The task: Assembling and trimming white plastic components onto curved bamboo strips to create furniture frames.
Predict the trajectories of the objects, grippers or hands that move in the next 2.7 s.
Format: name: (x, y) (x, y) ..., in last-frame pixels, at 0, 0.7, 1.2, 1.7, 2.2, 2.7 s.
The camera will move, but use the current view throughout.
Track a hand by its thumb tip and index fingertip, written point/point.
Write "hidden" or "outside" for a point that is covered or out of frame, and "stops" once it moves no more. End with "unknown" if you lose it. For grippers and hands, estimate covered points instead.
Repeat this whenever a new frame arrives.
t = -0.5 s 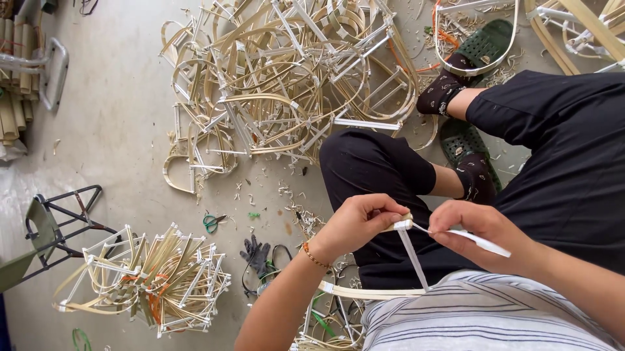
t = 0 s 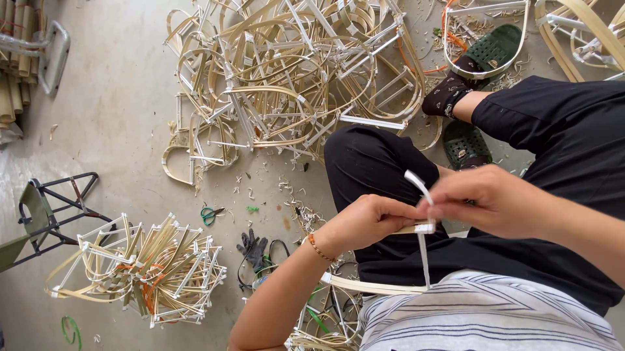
white plastic binding strip: (423, 191) (399, 191) (418, 253) (415, 243) (457, 203) (446, 200)
left hand: (408, 223)/(422, 216) (415, 232)/(423, 224) (417, 219)/(421, 213) (410, 211)/(413, 210) (412, 213)/(416, 209) (419, 214)/(424, 212)
right hand: (436, 209)/(425, 208) (401, 199)/(408, 202) (445, 270)/(427, 245) (411, 236)/(413, 217) (467, 198)/(450, 205) (452, 194)/(459, 210)

